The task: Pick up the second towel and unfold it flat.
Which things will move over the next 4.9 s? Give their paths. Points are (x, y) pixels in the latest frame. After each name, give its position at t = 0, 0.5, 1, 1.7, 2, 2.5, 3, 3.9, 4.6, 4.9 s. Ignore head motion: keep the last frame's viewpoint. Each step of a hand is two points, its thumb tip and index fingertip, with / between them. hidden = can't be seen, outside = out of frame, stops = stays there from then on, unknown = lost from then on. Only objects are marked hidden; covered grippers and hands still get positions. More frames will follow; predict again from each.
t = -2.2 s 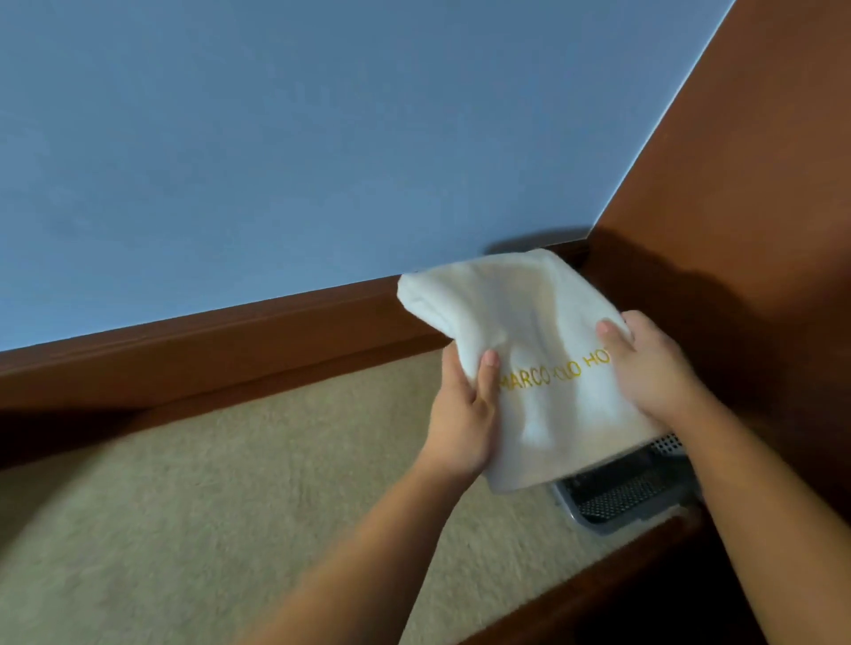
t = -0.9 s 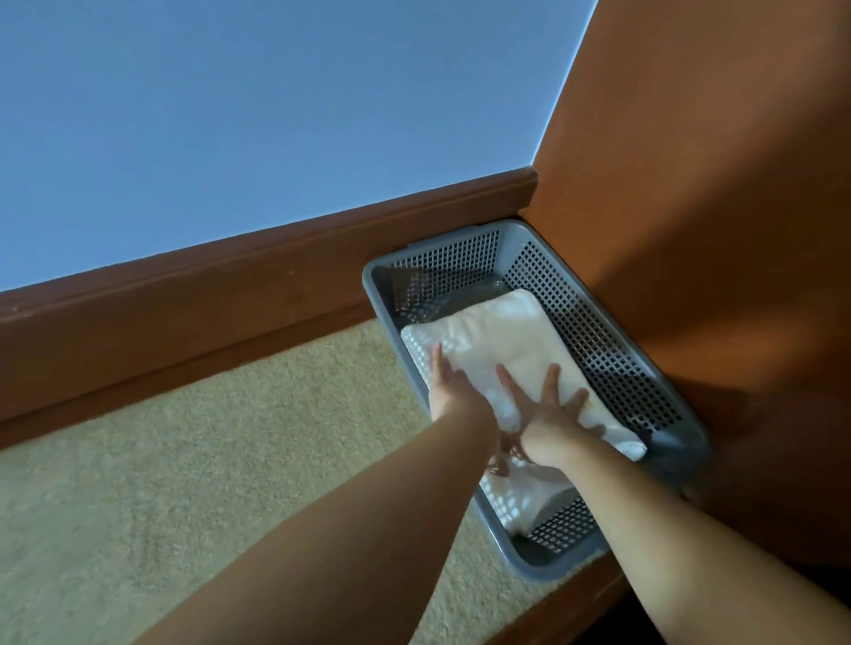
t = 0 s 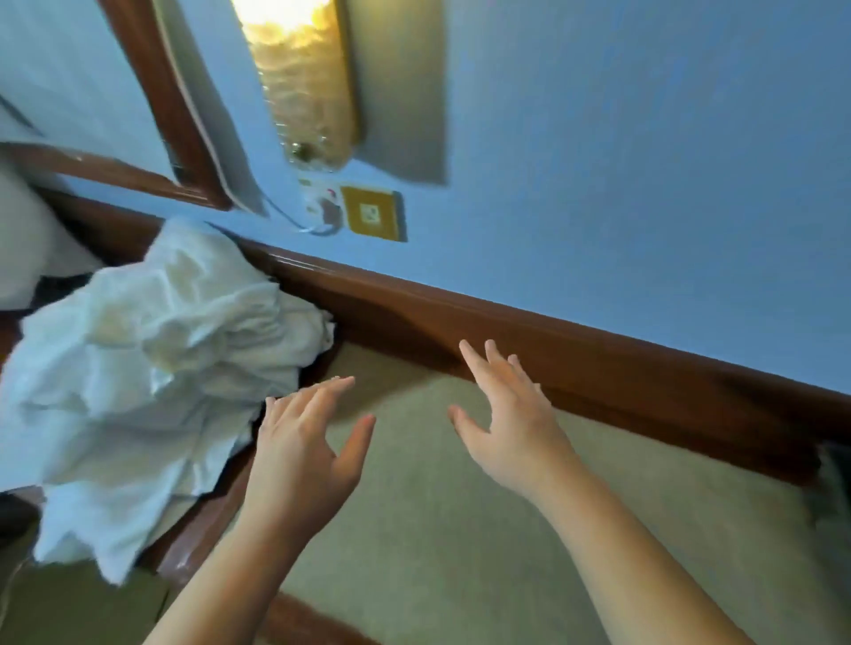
large white hotel towel: (206, 326) (206, 326) (187, 342) (208, 288) (170, 283) (91, 240) (226, 134) (626, 228) (465, 436) hidden
left hand: (368, 419)/(352, 383) (51, 408)/(15, 372) (95, 328)/(91, 313) (77, 243)/(96, 231) outside outside outside unknown
right hand: (451, 404)/(466, 338) (135, 387)/(140, 327) (144, 324)/(147, 328) (99, 133)/(88, 133) (114, 270)/(109, 253) outside outside unknown

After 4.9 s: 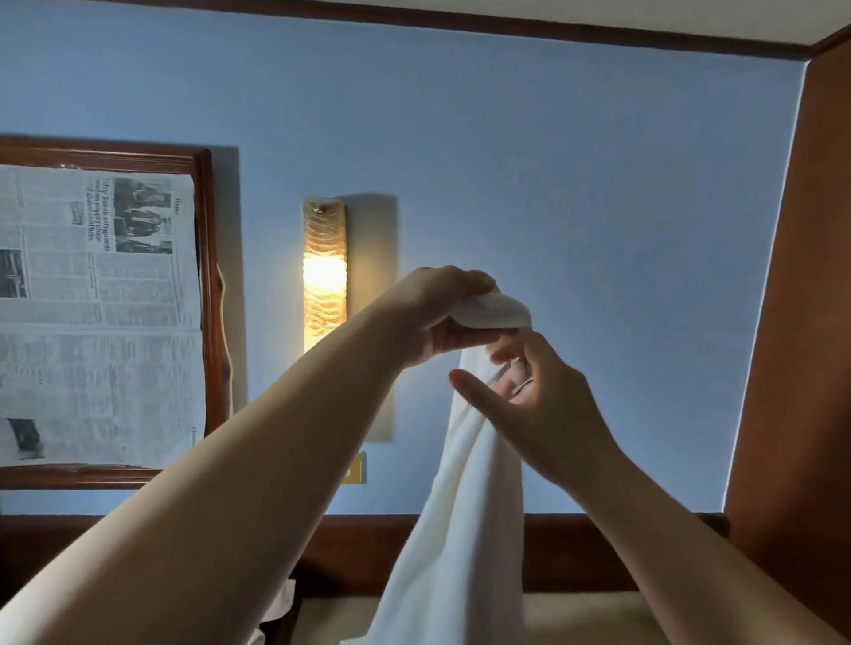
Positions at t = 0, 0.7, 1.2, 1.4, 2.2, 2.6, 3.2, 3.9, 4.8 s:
large white hotel towel: (465, 512) (574, 476) (540, 464) (511, 466) (633, 570) outside outside outside outside
left hand: (491, 290)/(492, 299) (586, 294)/(549, 265) (504, 187)/(491, 225) (410, 203)/(396, 235) (521, 362)/(464, 382) (607, 453)/(538, 450) (462, 440)/(449, 446) (558, 472)/(523, 426) (418, 451)/(385, 462)
right hand: (459, 376)/(492, 361) (549, 270)/(560, 294) (597, 387)/(605, 393) (652, 370)/(657, 358) (652, 327)/(663, 354) (597, 399)/(610, 418) (572, 476)/(569, 472) (516, 431)/(517, 456) (598, 463)/(587, 470)

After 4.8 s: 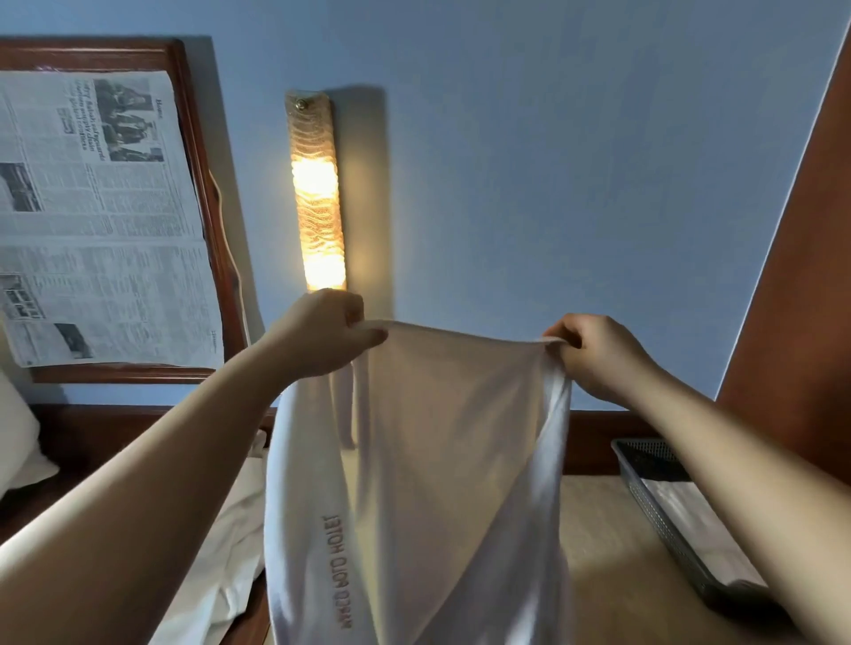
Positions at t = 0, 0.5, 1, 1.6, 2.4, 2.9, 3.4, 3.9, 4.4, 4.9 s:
large white hotel towel: (423, 485) (439, 492) (440, 482) (467, 494) (453, 501) (492, 500) (493, 489) (443, 491) (481, 497) (474, 494)
left hand: (384, 329)/(352, 337) (467, 323)/(453, 338) (389, 293)/(381, 300) (483, 354)/(451, 370) (406, 353)/(385, 376) (506, 339)/(482, 332) (467, 336)/(448, 350) (413, 332)/(401, 341) (503, 352)/(492, 354) (474, 334)/(471, 347)
right hand: (554, 341)/(543, 347) (481, 309)/(476, 323) (550, 387)/(547, 378) (490, 337)/(491, 356) (557, 356)/(543, 367) (492, 316)/(502, 340) (508, 347)/(517, 347) (558, 343)/(576, 362) (512, 343)/(507, 355) (527, 392)/(530, 397)

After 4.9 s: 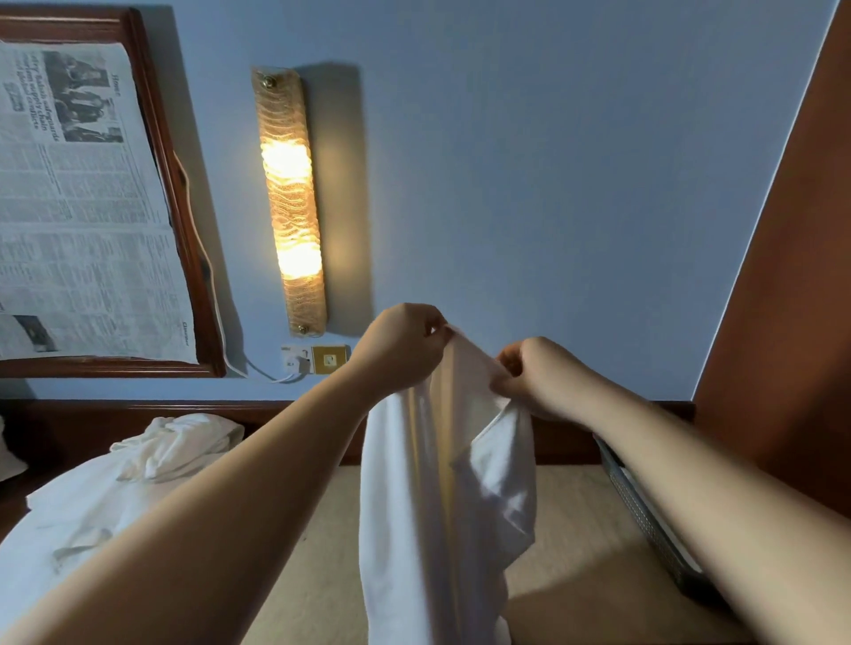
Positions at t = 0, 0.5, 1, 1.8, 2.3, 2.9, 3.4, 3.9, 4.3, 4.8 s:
large white hotel towel: (443, 492) (425, 504) (436, 504) (448, 497) (456, 492) (459, 472) (452, 468) (459, 475) (453, 457) (475, 397)
left hand: (445, 325)/(442, 339) (435, 379)/(434, 383) (424, 395)/(432, 353) (440, 373)/(458, 367) (443, 370)/(464, 373) (456, 360)/(464, 377) (462, 352)/(467, 352) (471, 356)/(478, 365) (465, 326)/(475, 334) (490, 269)/(472, 274)
right hand: (499, 386)/(502, 391) (475, 387)/(485, 396) (458, 386)/(455, 382) (462, 365)/(457, 360) (460, 379)/(461, 377) (479, 354)/(481, 357) (467, 348)/(473, 359) (470, 356)/(476, 363) (469, 322)/(469, 318) (486, 220)/(481, 232)

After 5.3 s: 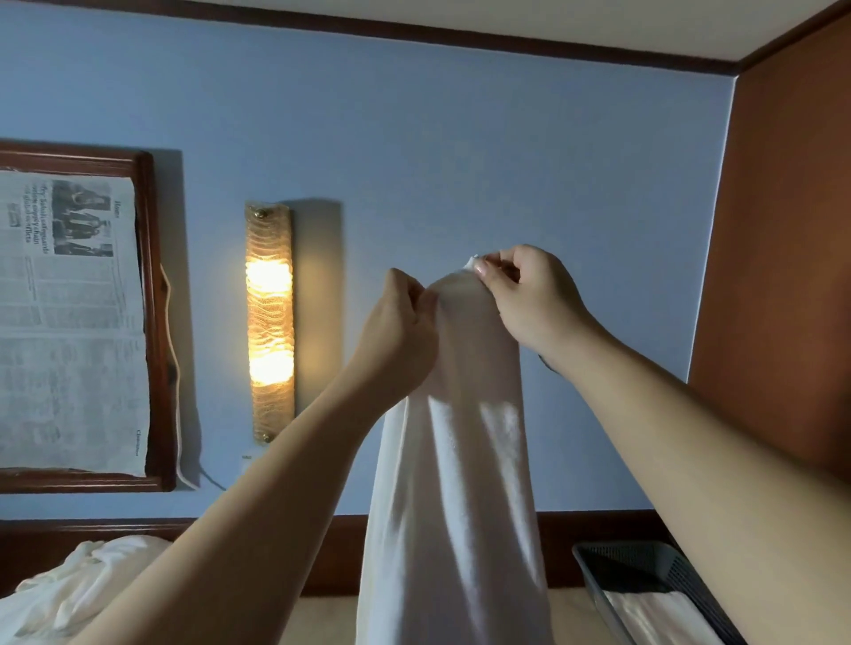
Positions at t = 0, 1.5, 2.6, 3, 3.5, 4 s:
large white hotel towel: (455, 472) (432, 595) (467, 596) (455, 600) (440, 600) (457, 621)
left hand: (423, 287)/(418, 299) (426, 430)/(402, 451) (387, 530)/(375, 550) (371, 556)/(360, 587) (361, 477)/(323, 489) (362, 476)/(343, 484)
right hand: (480, 258)/(479, 266) (517, 443)/(485, 451) (521, 379)/(482, 394) (574, 363)/(536, 374) (643, 427)/(585, 412) (627, 458)/(611, 468)

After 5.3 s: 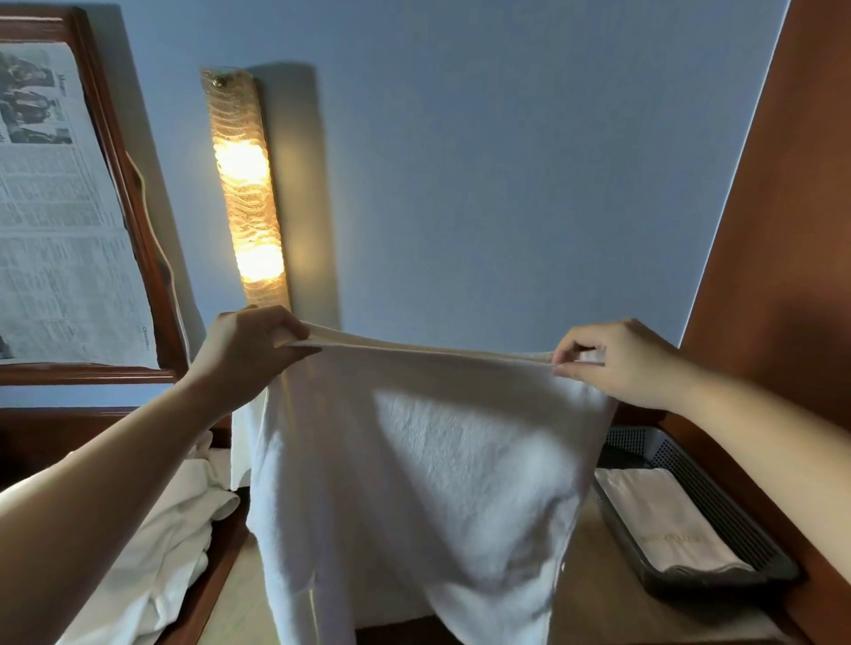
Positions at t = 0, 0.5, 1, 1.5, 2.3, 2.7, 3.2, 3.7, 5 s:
large white hotel towel: (419, 479) (435, 487) (432, 462) (455, 466) (399, 505) (411, 537) (365, 613) outside (401, 571)
left hand: (315, 351)/(306, 336) (350, 362)/(337, 355) (359, 372)/(331, 392) (326, 456)/(315, 491) (276, 409)/(231, 433) (212, 427)/(221, 432) (202, 449)/(195, 429) (217, 540)/(202, 553) (313, 476)/(301, 481)
right hand: (553, 372)/(558, 368) (590, 364)/(555, 357) (572, 292)/(563, 291) (549, 229)/(536, 227) (611, 319)/(601, 316) (620, 339)/(601, 333) (586, 413)/(597, 400) (538, 508)/(581, 518) (480, 476)/(508, 478)

